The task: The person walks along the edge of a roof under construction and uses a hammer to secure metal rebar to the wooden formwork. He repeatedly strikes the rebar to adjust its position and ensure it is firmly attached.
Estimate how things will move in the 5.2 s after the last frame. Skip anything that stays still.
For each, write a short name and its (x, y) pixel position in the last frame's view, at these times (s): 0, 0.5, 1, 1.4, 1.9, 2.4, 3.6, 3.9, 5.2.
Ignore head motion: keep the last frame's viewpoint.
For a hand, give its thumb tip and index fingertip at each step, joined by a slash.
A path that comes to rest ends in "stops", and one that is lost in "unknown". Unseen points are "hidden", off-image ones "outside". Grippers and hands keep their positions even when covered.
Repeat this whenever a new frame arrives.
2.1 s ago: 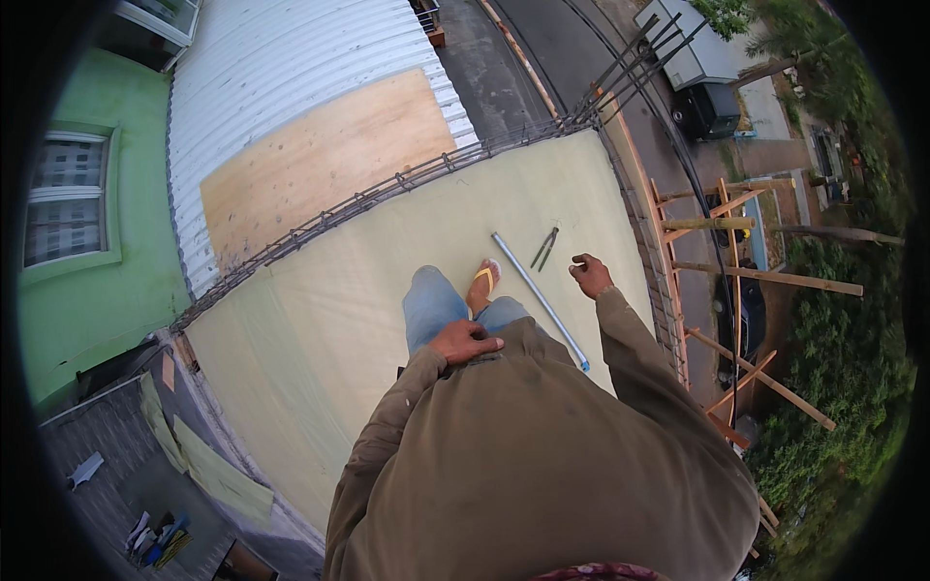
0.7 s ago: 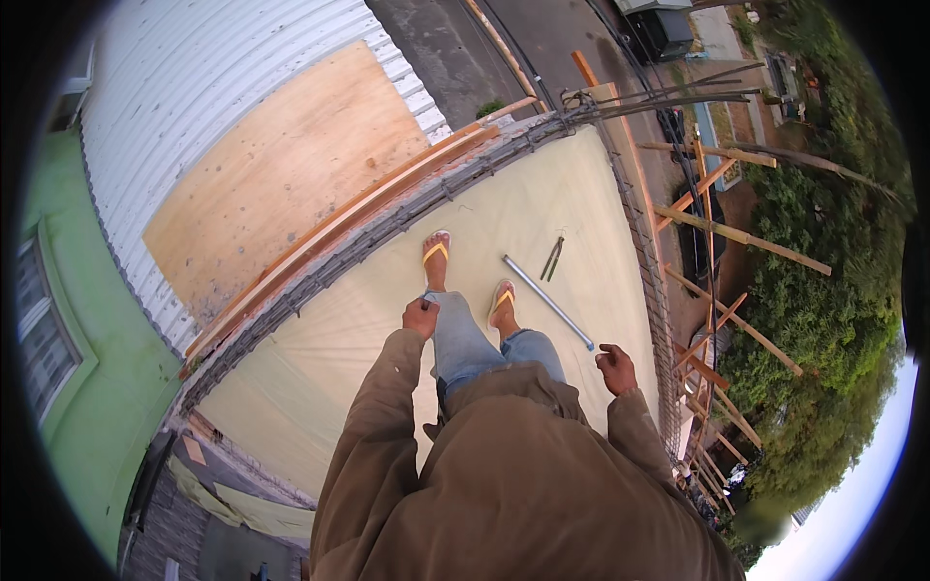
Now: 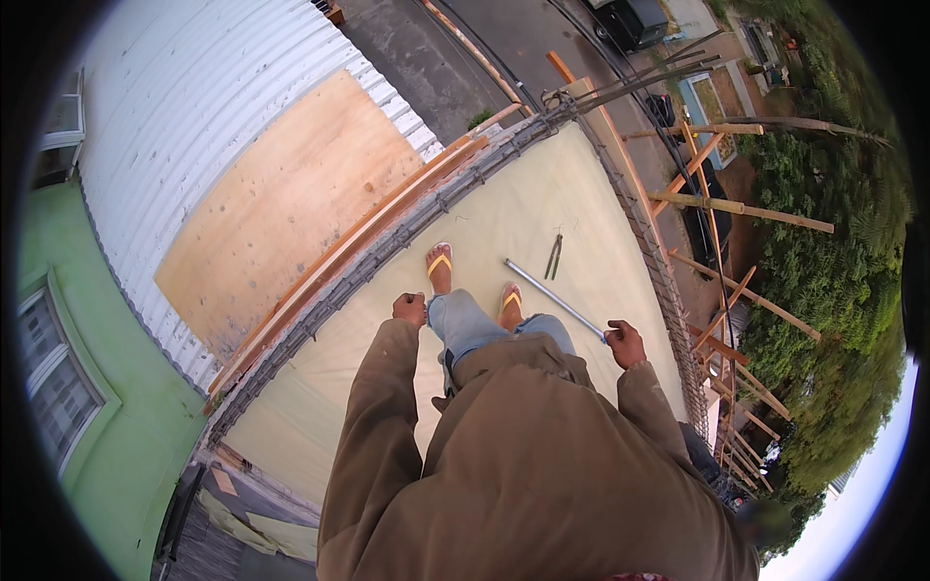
left hand: (421, 294)/(420, 300) (405, 317)/(403, 322) (417, 308)/(416, 313) (407, 297)/(406, 302) (395, 296)/(393, 302) (390, 280)/(386, 285) (574, 231)/(569, 231) (634, 283)/(632, 279) (633, 452)/(631, 448)
right hand: (606, 334)/(610, 326) (603, 340)/(607, 332) (610, 315)/(621, 290) (664, 350)/(677, 348) (590, 358)/(598, 346) (585, 383)/(590, 378) (497, 443)/(490, 444) (487, 429)/(477, 428) (569, 487)/(563, 486)

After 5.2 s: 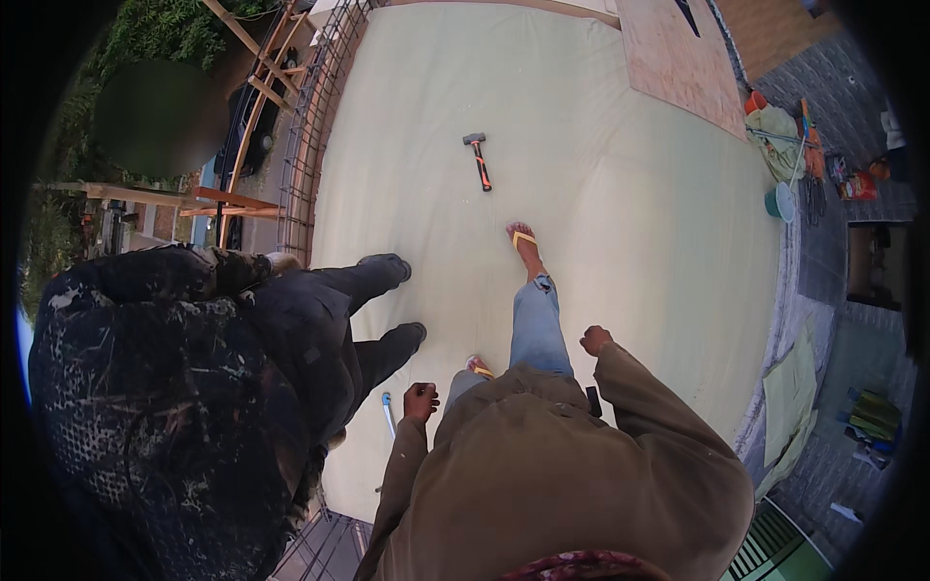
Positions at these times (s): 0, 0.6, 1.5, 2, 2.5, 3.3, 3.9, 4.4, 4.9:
small sledgehammer with black and orange handle: (480, 161) (474, 160) (585, 230) (518, 328) (437, 434) (364, 494) (325, 499) (296, 529) (323, 566)
left hand: (432, 389)/(432, 392) (559, 443)/(567, 450) (609, 459)/(613, 458) (617, 465)/(622, 461) (545, 539)/(549, 533) (468, 565)/(473, 561) outside outside (349, 580)/(352, 577)
right hand: (580, 340)/(585, 337) (479, 193)/(489, 181) (611, 235)/(613, 230) (569, 304)/(566, 293) (456, 430)/(452, 426) (374, 498)/(373, 501) (332, 506)/(329, 507) (295, 532)/(291, 530) (318, 571)/(315, 569)

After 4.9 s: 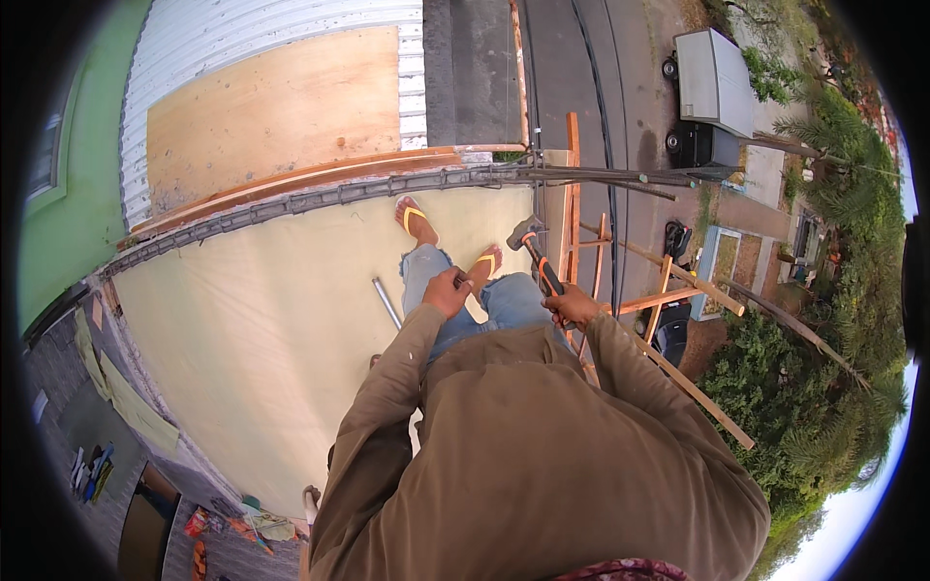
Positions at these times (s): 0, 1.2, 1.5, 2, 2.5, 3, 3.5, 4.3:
small sledgehammer with black and orange handle: (541, 261) (516, 114) (527, 105) (528, 92) (543, 69) (548, 54) (531, 95) (544, 66)
left hand: (471, 283)/(464, 281) (557, 189)/(548, 165) (561, 192)/(556, 180) (558, 193)/(555, 192) stops
right hand: (544, 302)/(551, 303) (520, 124)/(525, 120) (531, 113)/(532, 108) (530, 109)/(535, 97) (541, 83)/(545, 71) (545, 64)/(549, 57) (539, 105)/(544, 105) (541, 81)/(548, 82)

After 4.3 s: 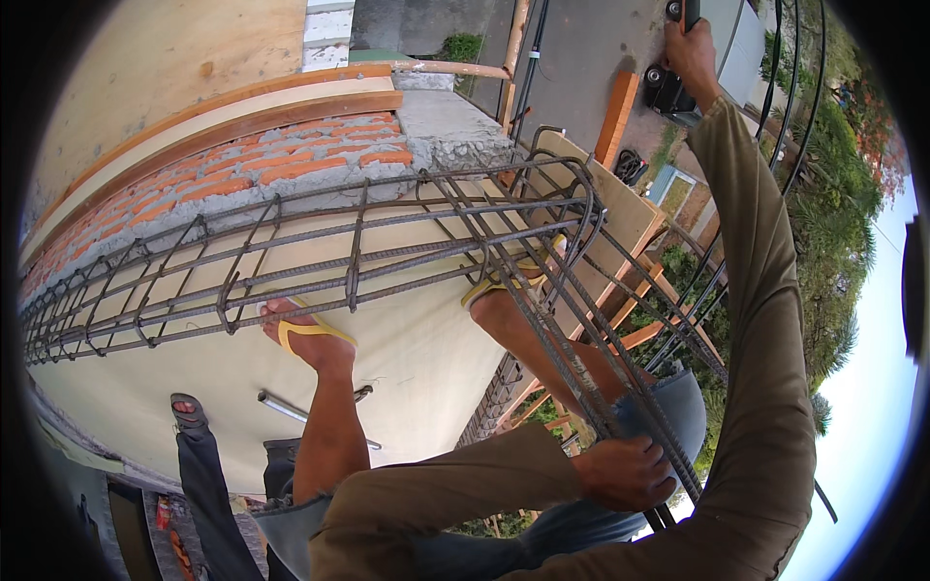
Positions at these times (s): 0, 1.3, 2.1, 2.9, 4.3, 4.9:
small sledgehammer with black and orange handle: (689, 9) (605, 111) (605, 33) (577, 156) (677, 70) (738, 80)
right hand: (667, 34)/(679, 43) (617, 142)/(625, 143) (601, 66)/(611, 65) (596, 153)/(607, 155) (687, 106)/(694, 110) (751, 128)/(756, 138)

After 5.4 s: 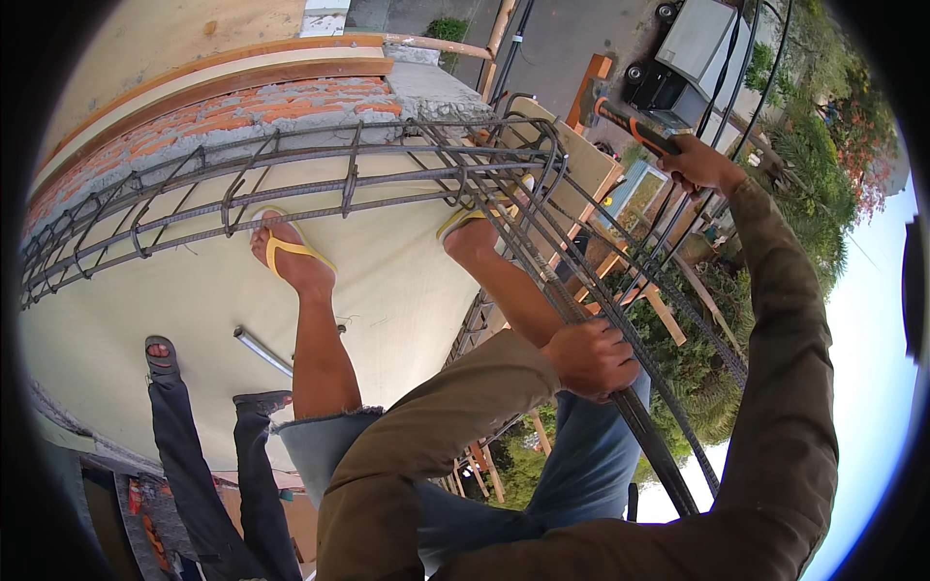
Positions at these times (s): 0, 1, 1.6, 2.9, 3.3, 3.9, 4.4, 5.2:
small sledgehammer with black and orange handle: (631, 125) hidden hidden (670, 27) (608, 148) (584, 12) (568, 58) (617, 40)

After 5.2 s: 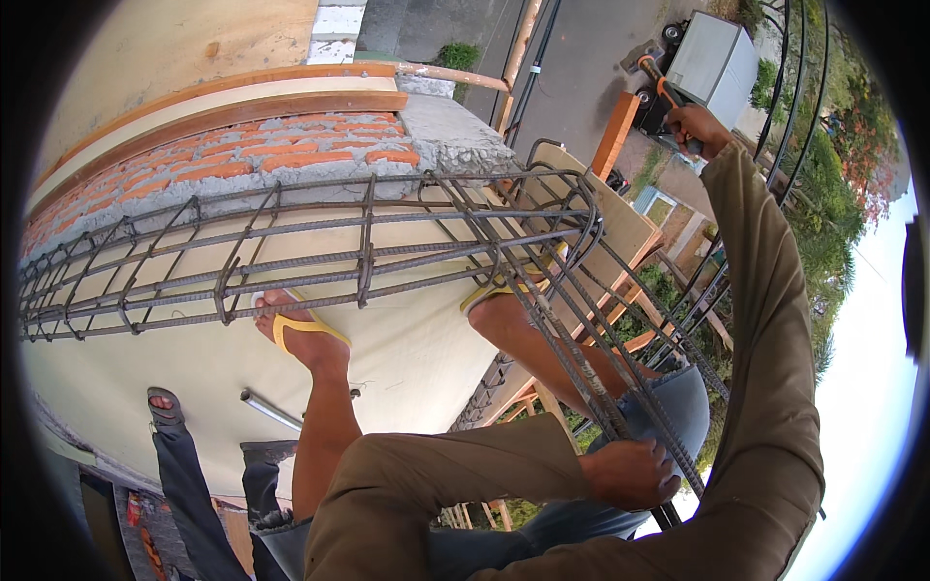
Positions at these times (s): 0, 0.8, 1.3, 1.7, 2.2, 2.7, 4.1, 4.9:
small sledgehammer with black and orange handle: (663, 87) (749, 29) (741, 44) (641, 131) (610, 162) (688, 56) outside (505, 556)
left hand: (656, 489)/(653, 477) (654, 489)/(649, 478) (654, 489)/(649, 477) (654, 489)/(654, 473) (654, 491)/(656, 476) (657, 490)/(654, 477) outside outside
right hand: (663, 115)/(673, 127) (723, 34)/(725, 47) (727, 70)/(732, 81) (644, 158)/(652, 162) (643, 136)/(650, 142) (666, 101)/(674, 107) outside (497, 570)/(495, 570)

